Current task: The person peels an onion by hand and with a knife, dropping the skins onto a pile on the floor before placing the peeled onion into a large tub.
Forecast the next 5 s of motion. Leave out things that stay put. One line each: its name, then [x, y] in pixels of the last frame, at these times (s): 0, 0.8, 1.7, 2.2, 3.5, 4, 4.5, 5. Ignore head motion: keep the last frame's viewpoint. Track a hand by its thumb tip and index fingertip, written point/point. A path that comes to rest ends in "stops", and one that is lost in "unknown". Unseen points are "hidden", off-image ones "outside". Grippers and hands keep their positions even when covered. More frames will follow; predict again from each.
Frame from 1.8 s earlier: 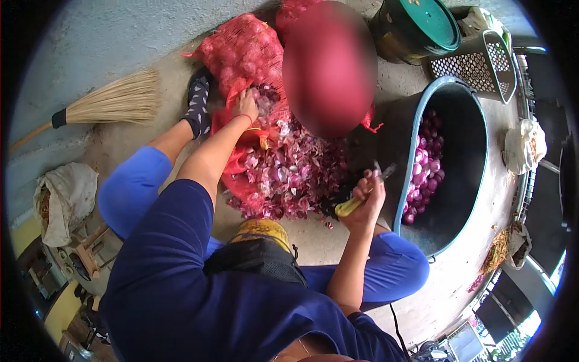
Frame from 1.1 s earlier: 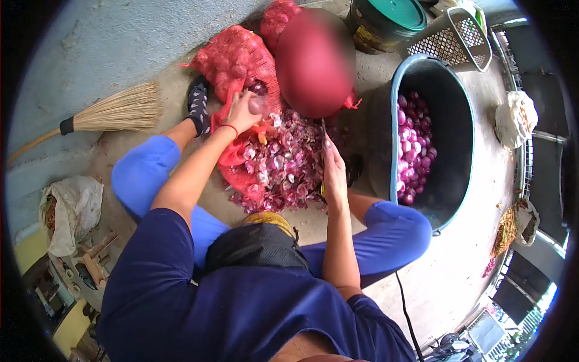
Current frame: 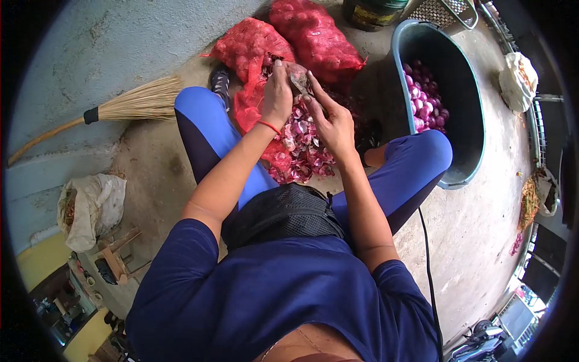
large red onion: [296, 76] [296, 76] [297, 89] [296, 93] [300, 100] [286, 92] stops
small knife with yellow handle: [306, 93] [310, 89] [316, 98] [314, 98] [329, 89] [322, 97] [304, 95] [303, 94]
left hand: [278, 64]/[294, 69] [279, 64]/[298, 71] [288, 73]/[298, 80] [288, 79]/[298, 85] [295, 72]/[311, 82] [276, 75]/[295, 86] [272, 68]/[289, 74] [274, 72]/[299, 77]
right hand: [307, 103]/[312, 76] [312, 100]/[314, 77] [311, 103]/[316, 89] [312, 105]/[311, 88] [338, 89]/[328, 87] [324, 98]/[323, 92] [309, 100]/[306, 86] [304, 103]/[305, 82]

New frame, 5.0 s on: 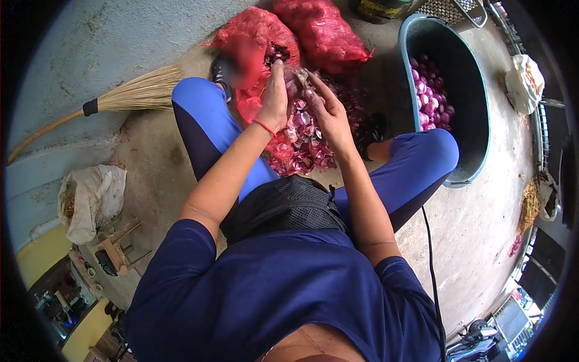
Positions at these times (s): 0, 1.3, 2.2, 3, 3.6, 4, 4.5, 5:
large red onion: [291, 83] [298, 96] [317, 67] [325, 80] [307, 69] stops
small knife with yellow handle: [307, 86] [325, 73] [359, 84] [369, 80] [323, 83] [323, 82] [329, 80] [321, 79]
left hand: [277, 62]/[303, 67] [296, 70]/[311, 82] [310, 73]/[319, 59] [325, 93]/[330, 62] [320, 89]/[309, 47] [322, 91]/[313, 50] [319, 86]/[308, 46] [323, 87]/[308, 54]
right hand: [308, 95]/[309, 73] [332, 83]/[328, 71] [338, 85]/[337, 80] [351, 79]/[348, 78] [327, 94]/[328, 71] [327, 90]/[329, 68] [333, 87]/[340, 62] [326, 89]/[328, 68]

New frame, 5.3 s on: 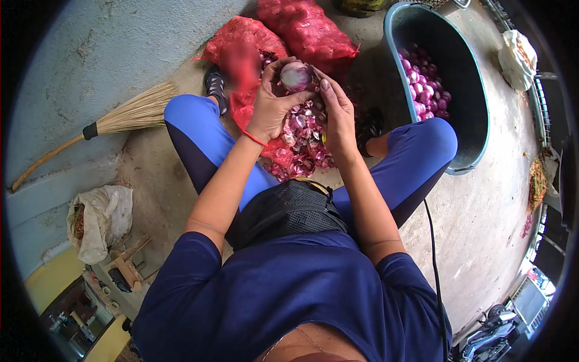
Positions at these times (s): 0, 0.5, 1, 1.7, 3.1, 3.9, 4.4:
large red onion: [296, 76] [287, 65] [295, 68] [293, 66] [296, 72] stops
small knife with yellow handle: [318, 85] [325, 74] [309, 84] [325, 71] [312, 87] [319, 76] [312, 82]
left hand: [311, 94]/[293, 60] [287, 79]/[285, 56] [285, 77]/[297, 65] [281, 78]/[287, 66] [303, 91]/[293, 52] stops
right hand: [325, 81]/[313, 68] [329, 78]/[325, 65] [313, 94]/[324, 62] [327, 84]/[328, 66] [314, 97]/[323, 63] [324, 85]/[322, 65] [317, 92]/[321, 63]

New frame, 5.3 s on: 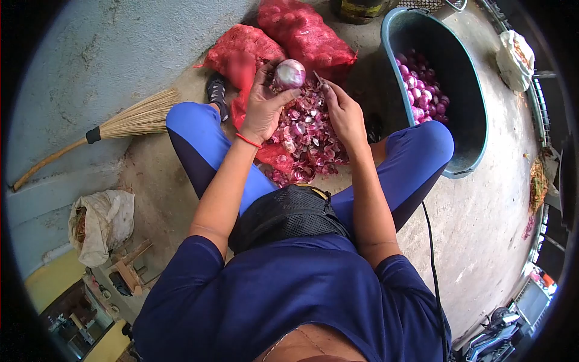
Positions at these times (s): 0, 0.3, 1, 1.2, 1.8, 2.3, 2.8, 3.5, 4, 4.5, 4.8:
large red onion: [289, 74] [291, 76] [296, 82] [294, 82] [300, 83] [290, 71] [290, 75] [291, 75] [289, 72] [292, 76] [299, 80]
left hand: [297, 92]/[281, 60] [299, 93]/[286, 59] [303, 101]/[289, 65] [302, 101]/[287, 66] [307, 104]/[291, 67] [283, 86]/[285, 61] [298, 93]/[285, 57] [296, 94]/[285, 59] [282, 82]/[285, 65] [285, 84]/[290, 69] [287, 86]/[298, 71]
right hand: [326, 91]/[324, 79] [321, 94]/[321, 70] [316, 95]/[313, 76] [315, 95]/[313, 76] [332, 89]/[320, 76] [326, 89]/[325, 79] [315, 99]/[321, 70] [325, 90]/[323, 74] [323, 89]/[328, 64] [315, 98]/[314, 73] [325, 90]/[323, 68]

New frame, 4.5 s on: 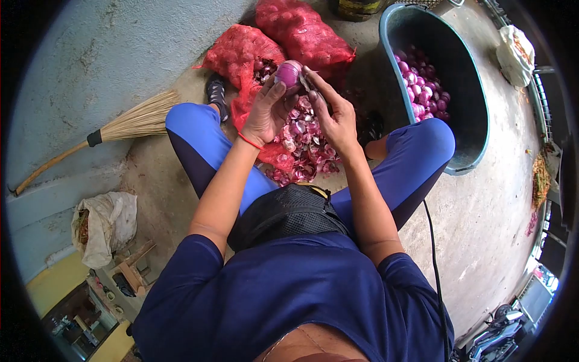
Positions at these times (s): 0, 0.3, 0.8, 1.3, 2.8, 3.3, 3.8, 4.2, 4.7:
small knife with yellow handle: [308, 86] [319, 80] [311, 91] [316, 82] [308, 86] [324, 77] [311, 85] [312, 86] [318, 84]
left hand: [281, 84]/[287, 69] [283, 85]/[294, 70] [281, 84]/[286, 64] [290, 88]/[294, 65] [299, 95]/[285, 63] [292, 90]/[278, 62] [300, 96]/[284, 67] [298, 95]/[283, 62] [303, 98]/[286, 66]
right hand: [312, 97]/[310, 72] [322, 88]/[319, 66] [313, 100]/[321, 67] [322, 90]/[317, 69] [312, 95]/[310, 72] [324, 88]/[323, 70] [315, 94]/[312, 71] [315, 97]/[314, 70] [320, 88]/[315, 71]

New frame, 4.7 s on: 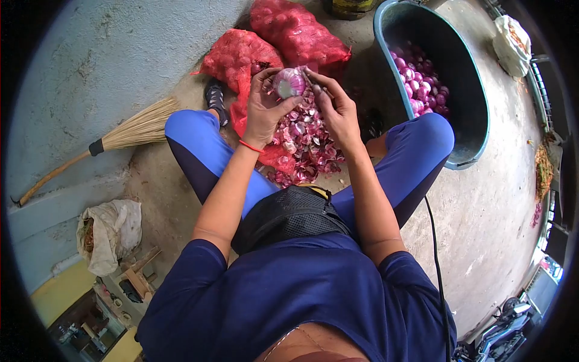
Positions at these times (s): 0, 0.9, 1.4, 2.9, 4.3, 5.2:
large red onion: [289, 83] [282, 81] [268, 82] [282, 79] [282, 82] [278, 78]
small knife with yellow handle: [312, 85] [316, 87] [293, 88] [301, 88] stops
left hand: [298, 100]/[280, 69] [273, 81]/[284, 72] [247, 77]/[281, 75] [281, 91]/[275, 66] [287, 97]/[276, 63] [283, 90]/[269, 60]
right hand: [315, 89]/[309, 73] [308, 92]/[308, 82] [300, 99]/[294, 79] [302, 97]/[300, 74] [307, 95]/[303, 75] [306, 101]/[306, 75]

